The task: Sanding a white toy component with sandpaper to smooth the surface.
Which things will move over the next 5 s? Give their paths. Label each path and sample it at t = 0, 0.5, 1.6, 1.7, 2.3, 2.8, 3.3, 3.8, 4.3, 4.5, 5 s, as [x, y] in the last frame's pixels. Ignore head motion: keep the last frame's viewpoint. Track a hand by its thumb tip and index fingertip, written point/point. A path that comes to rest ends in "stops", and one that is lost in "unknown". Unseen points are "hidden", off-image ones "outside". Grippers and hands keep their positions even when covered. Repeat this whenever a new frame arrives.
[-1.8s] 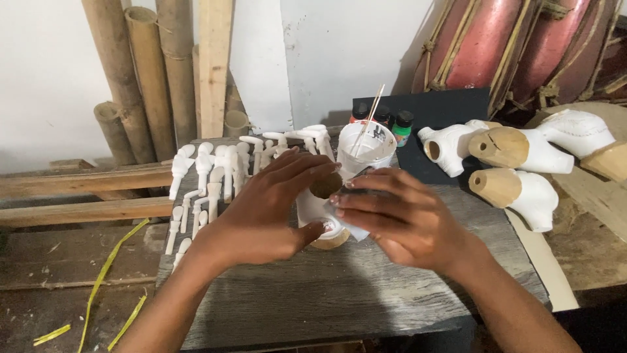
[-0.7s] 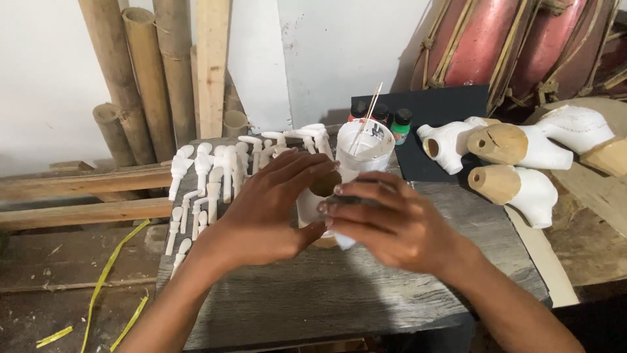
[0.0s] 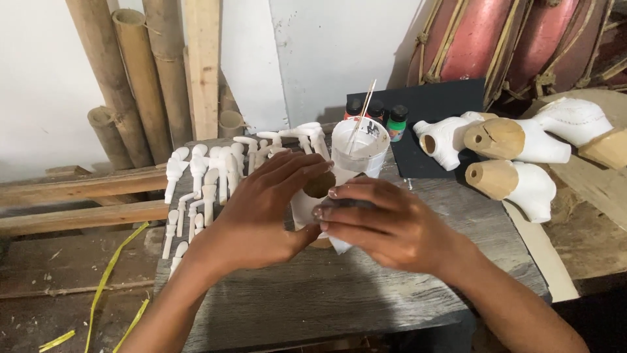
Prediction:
white wooden puppet torso: [311, 206] [318, 205] [315, 205] [311, 205] [318, 205] [323, 202] [331, 211] [333, 210] [335, 203] [326, 201] [318, 199]
gray sandpaper piece: [339, 226] [355, 181] [349, 207] [338, 224] [357, 189] [370, 167] [367, 169] [363, 167] [364, 169] [364, 170] [355, 171]
left hand: [322, 227]/[328, 169] [324, 227]/[328, 167] [323, 228]/[327, 166] [323, 228]/[328, 166] [324, 228]/[327, 163] [324, 226]/[331, 165] [335, 228]/[356, 188] [340, 228]/[356, 189] [336, 208]/[353, 184] [325, 223]/[331, 160] [326, 218]/[313, 163]
right hand: [333, 224]/[330, 223] [351, 202]/[344, 200] [343, 210]/[338, 203] [326, 226]/[326, 224] [381, 186]/[351, 187] [388, 163]/[379, 161] [386, 167]/[375, 161] [380, 169]/[371, 162] [380, 171]/[371, 164] [379, 173]/[370, 165] [366, 175]/[347, 165]

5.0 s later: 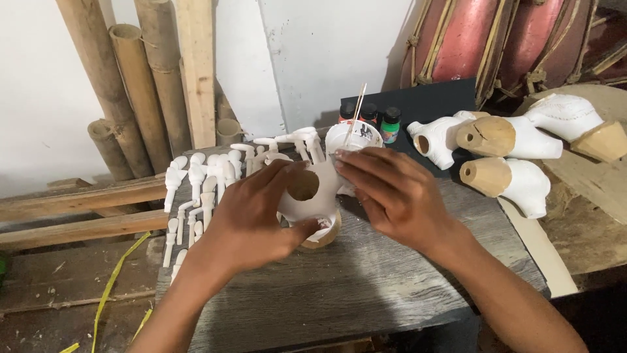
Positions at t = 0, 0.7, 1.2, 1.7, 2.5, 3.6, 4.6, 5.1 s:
gray sandpaper piece: [347, 175] [347, 171] [333, 202] [351, 169] [337, 195] [354, 172] [343, 183] [348, 177]
right hand: [358, 179]/[339, 169] [356, 178]/[342, 171] [337, 193]/[331, 190] [348, 179]/[339, 177] [334, 192]/[326, 192] [345, 182]/[333, 184] [330, 190]/[325, 193] [341, 184]/[332, 187]

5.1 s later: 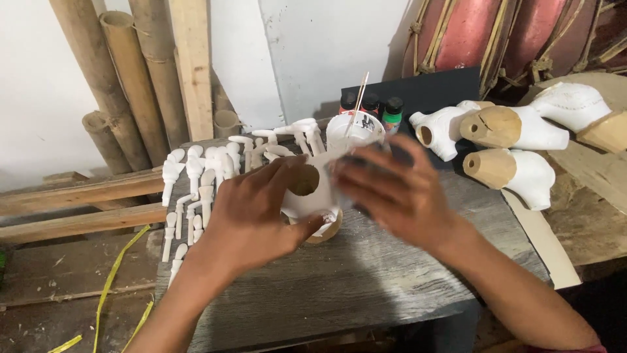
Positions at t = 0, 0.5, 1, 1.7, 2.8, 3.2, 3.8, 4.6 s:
gray sandpaper piece: [351, 171] [357, 160] [343, 181] [357, 164] [355, 165] [345, 188] [358, 154] [359, 163]
right hand: [343, 178]/[335, 180] [345, 175]/[336, 178] [343, 185]/[334, 185] [346, 180]/[338, 182] [342, 176]/[334, 180] [337, 187]/[326, 191] [352, 164]/[339, 168] [345, 180]/[338, 183]

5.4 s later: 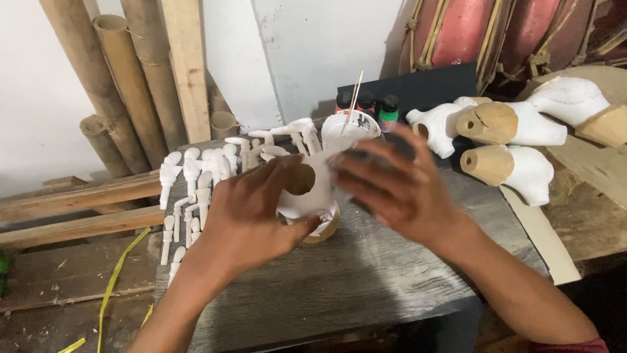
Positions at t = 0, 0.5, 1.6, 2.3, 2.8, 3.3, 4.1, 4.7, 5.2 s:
gray sandpaper piece: [354, 163] [351, 164] [338, 188] [334, 179] [354, 154] [345, 165] [368, 147] hidden hidden
left hand: [317, 212]/[300, 163] [321, 214]/[301, 164] [320, 211]/[303, 172] [320, 210]/[306, 178] [317, 215]/[300, 162] [320, 214]/[302, 171] [315, 215]/[301, 166] stops
right hand: [342, 179]/[334, 180] [340, 185]/[331, 189] [326, 193]/[322, 202] [325, 196]/[315, 205] [350, 174]/[337, 176] [339, 188]/[327, 192] [377, 153]/[356, 150] [357, 205]/[328, 173] [357, 205]/[325, 168]

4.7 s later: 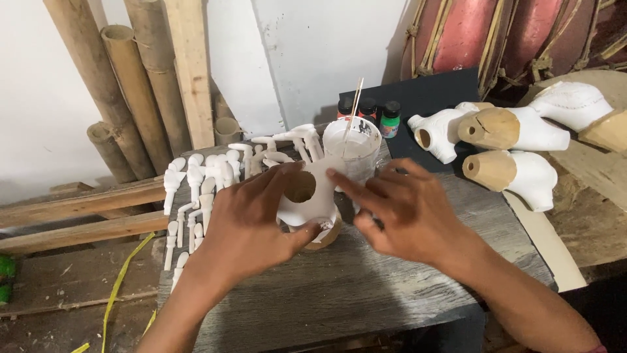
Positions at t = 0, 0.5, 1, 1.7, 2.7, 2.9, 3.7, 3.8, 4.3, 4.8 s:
white wooden puppet torso: [310, 204] [311, 205] [311, 204] [311, 206] [310, 205] [310, 205] [307, 205] [308, 204] [308, 207] [297, 203]
gray sandpaper piece: hidden hidden hidden hidden hidden hidden [347, 206] [348, 203] [331, 216] [312, 230]
left hand: [323, 218]/[301, 167] [318, 219]/[302, 168] [323, 220]/[302, 167] [324, 234]/[301, 170] [290, 215]/[300, 165] [285, 202]/[302, 167] [291, 226]/[297, 164] [294, 225]/[296, 166] [297, 230]/[293, 168] [312, 226]/[298, 172]
right hand: [360, 209]/[330, 177] [360, 208]/[328, 172] [363, 208]/[327, 172] [362, 213]/[326, 176] [365, 206]/[326, 174] [364, 205]/[326, 174] [354, 231]/[314, 219] [360, 225]/[315, 214] [369, 190]/[343, 164] [317, 224]/[308, 226]

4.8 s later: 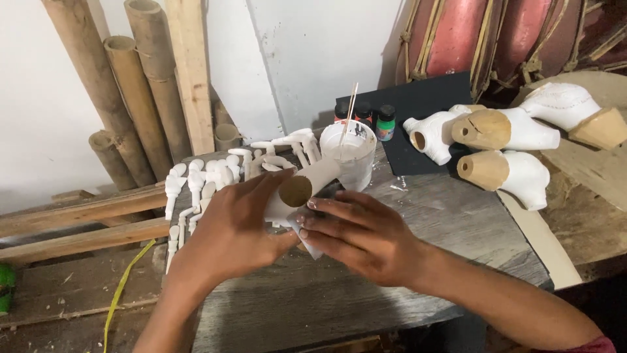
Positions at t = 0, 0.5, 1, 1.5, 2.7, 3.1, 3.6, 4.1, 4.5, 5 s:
gray sandpaper piece: [312, 229] [344, 168] [335, 188] [339, 177] [348, 165] [349, 165] [331, 192] [341, 166] [339, 176] [350, 164]
left hand: [311, 225]/[298, 174] [299, 229]/[298, 175] [310, 231]/[299, 175] [300, 235]/[299, 180] [299, 232]/[297, 175] [305, 232]/[296, 171] [307, 228]/[294, 170] [305, 229]/[296, 169] [306, 232]/[294, 170] [309, 233]/[296, 168]
right hand: [317, 225]/[308, 226] [340, 195]/[325, 197] [336, 215]/[322, 221] [340, 205]/[322, 217] [349, 186]/[331, 200] [347, 192]/[333, 204] [334, 227]/[325, 234] [340, 199]/[330, 209] [341, 202]/[327, 215] [344, 195]/[332, 205]

